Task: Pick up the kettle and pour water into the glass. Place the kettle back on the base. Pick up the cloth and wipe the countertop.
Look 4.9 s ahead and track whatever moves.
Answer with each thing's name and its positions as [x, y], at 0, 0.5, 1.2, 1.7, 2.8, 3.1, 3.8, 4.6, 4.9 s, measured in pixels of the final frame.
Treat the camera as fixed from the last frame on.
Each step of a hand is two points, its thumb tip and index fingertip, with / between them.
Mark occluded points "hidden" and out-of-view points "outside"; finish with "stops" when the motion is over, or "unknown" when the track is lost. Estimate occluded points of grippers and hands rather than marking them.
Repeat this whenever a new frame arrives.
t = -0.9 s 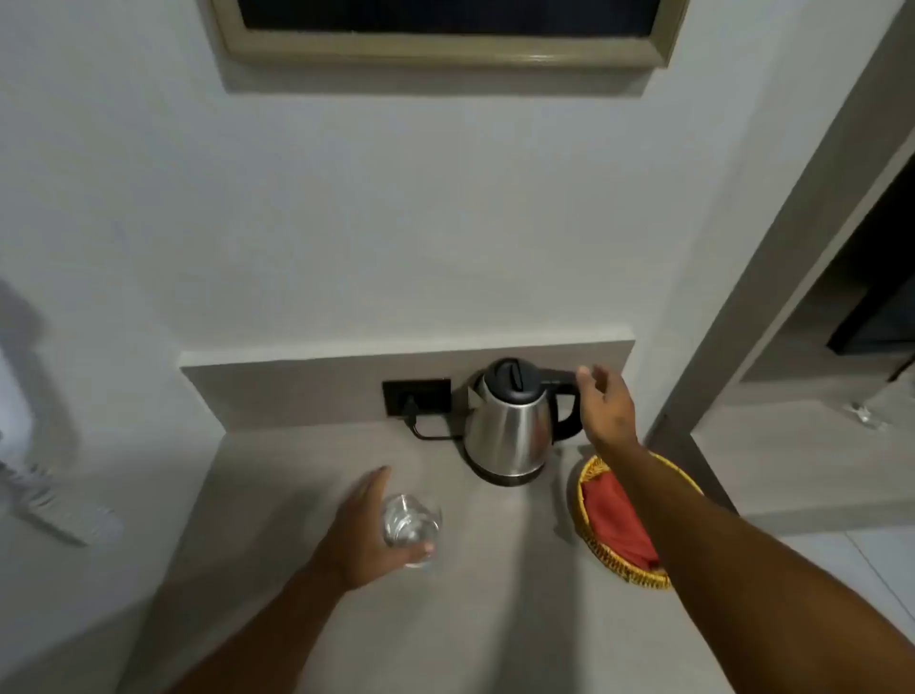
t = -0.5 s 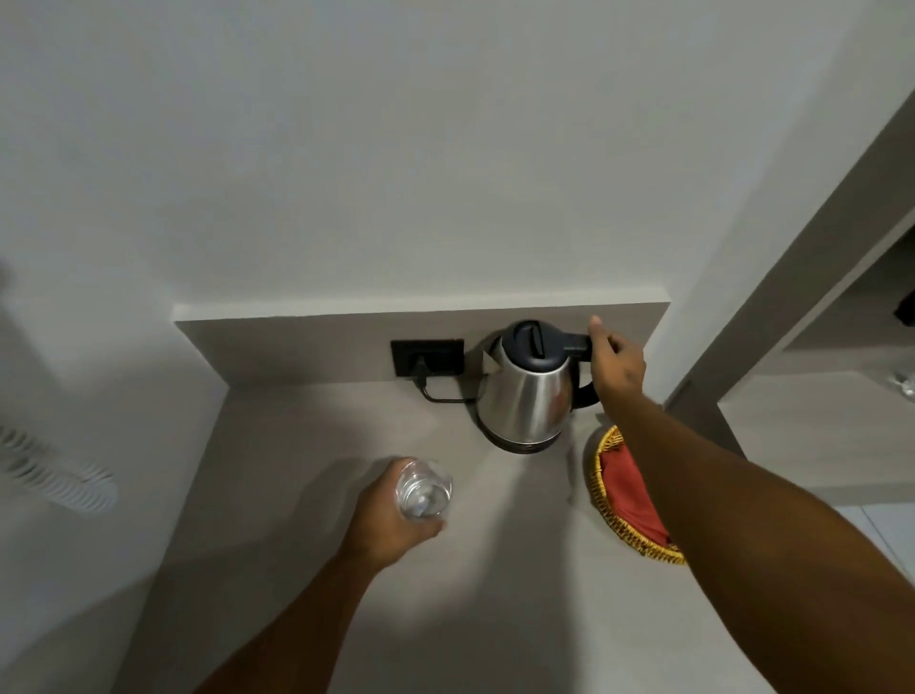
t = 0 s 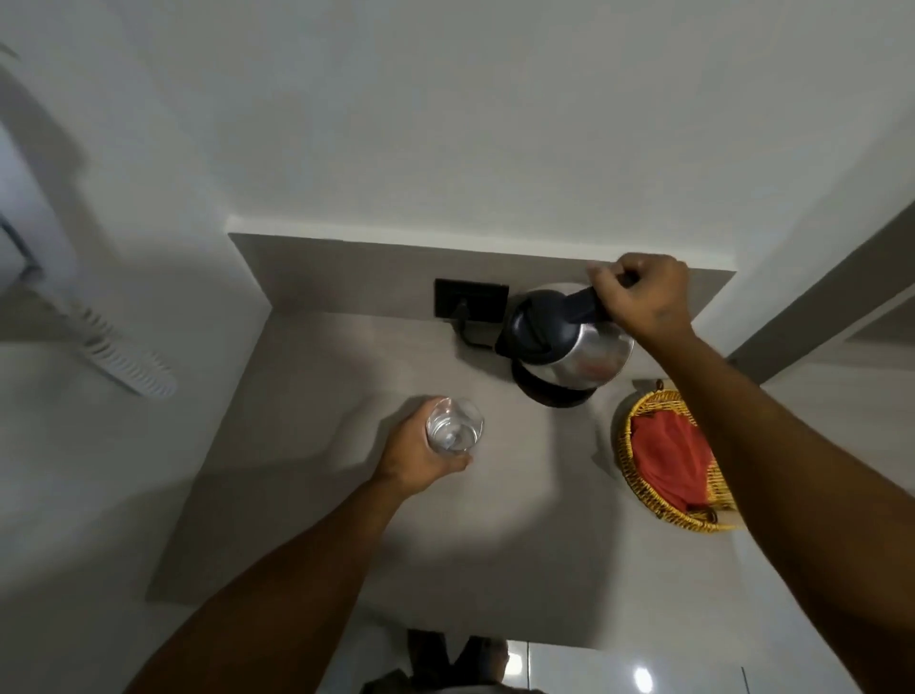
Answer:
steel electric kettle with black handle: [568, 339] [515, 356] [516, 316] [520, 298] [518, 322] [519, 368] [559, 337] [575, 337] [575, 337]
red cloth: [671, 456] [671, 456] [671, 456] [671, 456] [671, 456] [671, 456] [671, 456] [653, 446] [664, 430]
right hand: [595, 263]/[605, 294] [472, 335]/[510, 341] [451, 314]/[500, 312] [449, 300]/[500, 293] [468, 302]/[513, 308] [526, 309]/[540, 331] [632, 292]/[628, 308] [672, 406]/[696, 409] [634, 433]/[668, 419]

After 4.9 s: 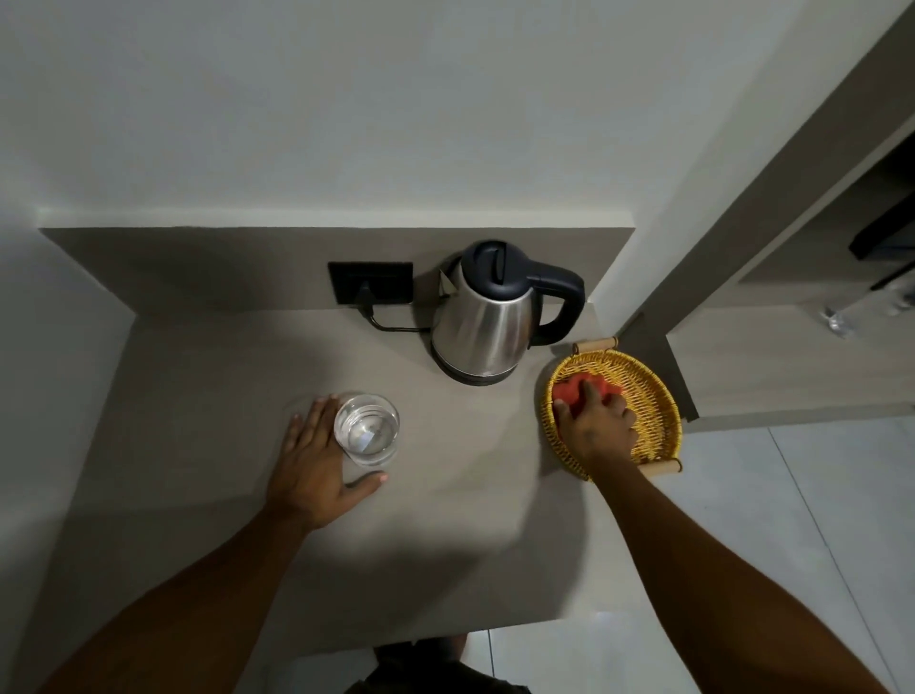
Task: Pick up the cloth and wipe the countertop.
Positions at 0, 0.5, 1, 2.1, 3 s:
clear drinking glass: [366, 429] [368, 428] [330, 409] [324, 431] [370, 433]
red cloth: [583, 395] [492, 406] [391, 473] [452, 419] [547, 378]
left hand: [385, 474]/[351, 408] [387, 473]/[356, 399] [363, 445]/[342, 390] [355, 466]/[328, 413] [397, 472]/[371, 409]
right hand: [556, 401]/[587, 382] [480, 406]/[507, 378] [372, 519]/[379, 469] [434, 443]/[450, 412] [533, 392]/[558, 367]

